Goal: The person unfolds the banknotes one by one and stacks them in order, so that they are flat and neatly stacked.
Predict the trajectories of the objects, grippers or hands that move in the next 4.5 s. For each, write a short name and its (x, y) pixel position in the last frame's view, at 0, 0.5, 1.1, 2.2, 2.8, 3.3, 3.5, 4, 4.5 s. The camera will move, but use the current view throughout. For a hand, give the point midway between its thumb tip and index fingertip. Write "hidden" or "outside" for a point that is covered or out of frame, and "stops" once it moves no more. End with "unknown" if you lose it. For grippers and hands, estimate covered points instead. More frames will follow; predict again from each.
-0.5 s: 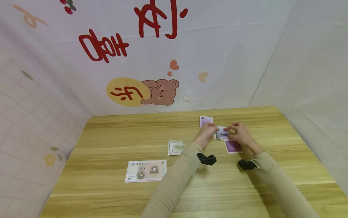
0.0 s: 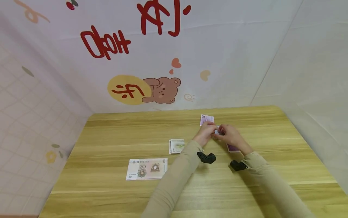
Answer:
blue 10 banknote: (218, 131) (218, 132) (223, 126) (202, 134) (187, 141) (176, 141) (172, 141) (162, 148) (153, 154)
left hand: (218, 127) (217, 128) (212, 128) (192, 130) (175, 136) (162, 137) (158, 138) (147, 147) (138, 154)
right hand: (218, 135) (222, 131) (237, 121) (216, 130) (202, 138) (192, 140) (188, 141) (178, 146) (169, 153)

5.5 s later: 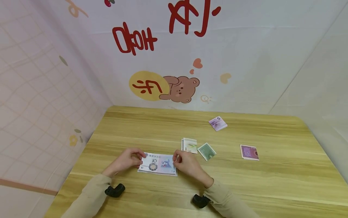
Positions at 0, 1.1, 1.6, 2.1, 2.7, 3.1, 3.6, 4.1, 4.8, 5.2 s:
left hand: (143, 161) (145, 162) (145, 160) (151, 156) (163, 154) (171, 153) (180, 149) (185, 146) (199, 133) (200, 131)
right hand: (175, 163) (175, 166) (175, 166) (182, 166) (197, 163) (206, 159) (215, 156) (221, 154) (226, 133) (223, 127)

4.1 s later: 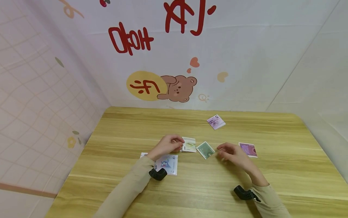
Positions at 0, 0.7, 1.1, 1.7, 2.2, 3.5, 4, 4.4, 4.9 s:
purple 5 banknote: (216, 122) (216, 122) (215, 122) (212, 127) (211, 130) (214, 135) (212, 133) (209, 131) (206, 135)
left hand: (184, 145) (197, 132) (198, 130) (204, 129) (210, 125) (211, 131) (209, 130) (207, 130) (206, 133)
right hand: (220, 152) (224, 132) (221, 125) (219, 129) (218, 130) (219, 131) (218, 128) (211, 132) (205, 136)

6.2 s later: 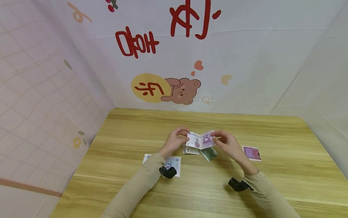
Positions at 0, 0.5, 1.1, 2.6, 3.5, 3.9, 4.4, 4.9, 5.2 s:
purple 5 banknote: (201, 140) (196, 141) (188, 145) (162, 162) (160, 165) (161, 165) (161, 166) (164, 166) (164, 166)
left hand: (190, 136) (182, 139) (174, 143) (148, 159) (147, 164) (148, 163) (149, 161) (159, 153) (169, 151)
right hand: (213, 138) (212, 142) (202, 144) (177, 162) (175, 166) (175, 166) (176, 166) (185, 161) (191, 156)

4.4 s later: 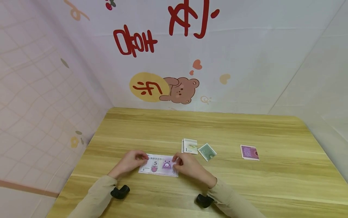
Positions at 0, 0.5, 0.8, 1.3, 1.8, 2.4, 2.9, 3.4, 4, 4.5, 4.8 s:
left hand: (147, 161) (158, 153) (167, 150) (176, 146) (181, 144) (182, 144) (186, 148) (186, 147) (185, 145) (175, 146) (170, 145)
right hand: (174, 165) (183, 161) (190, 156) (195, 151) (194, 149) (194, 148) (194, 149) (188, 148) (188, 145) (193, 143) (195, 144)

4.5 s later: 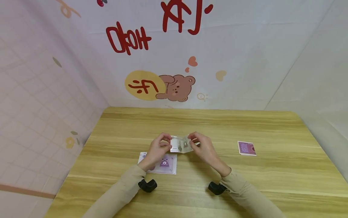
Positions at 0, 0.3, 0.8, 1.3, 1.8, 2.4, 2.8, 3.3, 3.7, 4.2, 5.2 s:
pale green 1 banknote: (182, 144) (180, 145) (176, 146) (170, 149) (163, 152) (158, 156) (156, 161) stops
left hand: (172, 144) (167, 143) (161, 145) (155, 146) (147, 150) (143, 153) (142, 158) (142, 161) (142, 162) (143, 163) (159, 158)
right hand: (190, 141) (192, 141) (191, 145) (185, 148) (178, 152) (173, 155) (171, 161) (170, 163) (169, 163) (170, 163) (184, 166)

